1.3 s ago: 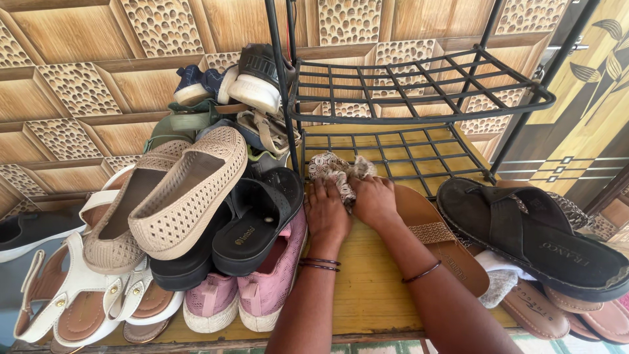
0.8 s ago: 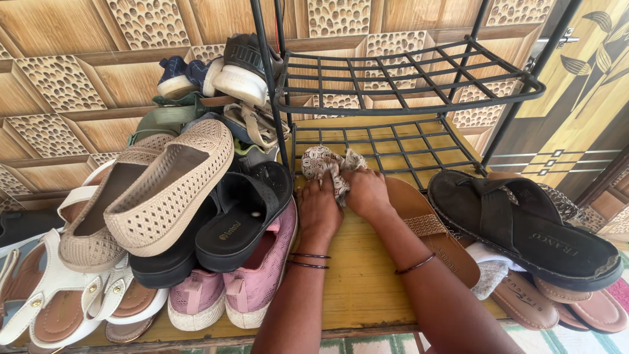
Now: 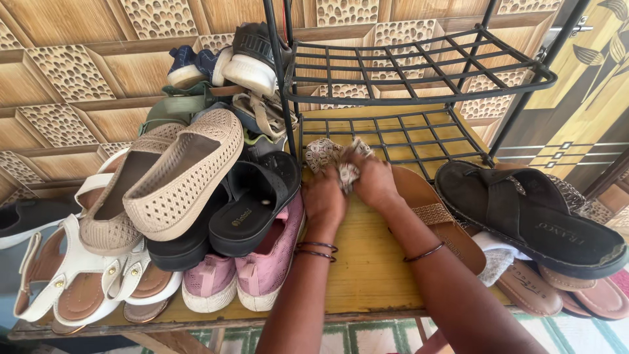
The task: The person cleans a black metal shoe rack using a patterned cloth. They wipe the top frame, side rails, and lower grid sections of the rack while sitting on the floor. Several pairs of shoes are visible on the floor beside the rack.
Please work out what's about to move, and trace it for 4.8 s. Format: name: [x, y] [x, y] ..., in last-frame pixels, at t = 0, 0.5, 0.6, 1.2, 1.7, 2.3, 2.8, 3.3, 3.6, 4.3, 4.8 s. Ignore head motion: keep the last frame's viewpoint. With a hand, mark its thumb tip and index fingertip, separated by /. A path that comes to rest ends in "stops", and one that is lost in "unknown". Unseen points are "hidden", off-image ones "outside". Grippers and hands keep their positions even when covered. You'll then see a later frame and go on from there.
patterned cleaning cloth: [339, 160] [350, 86] [343, 81] [347, 85] [346, 85] [349, 64] [365, 58] [361, 39] [362, 56] [373, 51] [370, 61]
left hand: [339, 187]/[333, 170] [293, 99]/[288, 55] [284, 93]/[263, 48] [324, 81]/[328, 45] [330, 68]/[331, 48] [320, 55]/[326, 54] [337, 65]/[337, 34] [342, 36]/[334, 30] [339, 59]/[336, 53] [360, 53]/[353, 42] [354, 70]/[347, 57]
right hand: [355, 172]/[349, 151] [416, 89]/[420, 67] [425, 84]/[427, 64] [375, 82]/[373, 69] [351, 82]/[344, 55] [376, 73]/[381, 74] [382, 82]/[377, 73] [374, 64]/[381, 57] [369, 83]/[368, 68] [393, 65]/[389, 51] [386, 76]/[376, 63]

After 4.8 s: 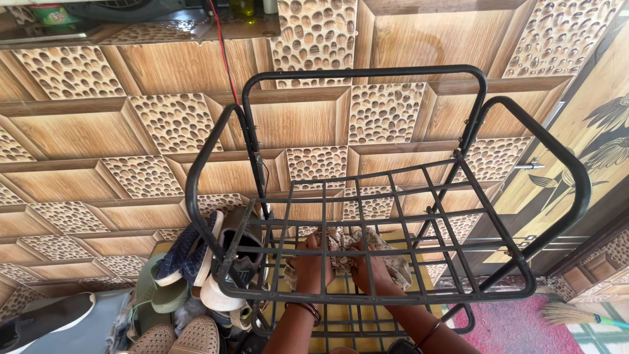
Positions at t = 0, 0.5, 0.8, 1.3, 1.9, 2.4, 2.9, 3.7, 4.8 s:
patterned cleaning cloth: [342, 252] [343, 242] [340, 241] [343, 240] [343, 240] [347, 215] [324, 224] [343, 235] [342, 235]
left hand: [326, 266]/[321, 247] [334, 259]/[321, 237] [328, 255]/[319, 235] [327, 251]/[322, 238] [325, 251]/[322, 234] [341, 230]/[329, 212] [302, 227]/[296, 222] [331, 238]/[309, 222] [332, 255]/[323, 243]
right hand: [356, 266]/[348, 251] [362, 250]/[357, 234] [362, 251]/[354, 236] [360, 252]/[356, 237] [362, 252]/[357, 236] [356, 224]/[367, 209] [338, 238]/[331, 225] [358, 230]/[367, 223] [358, 249]/[355, 237]

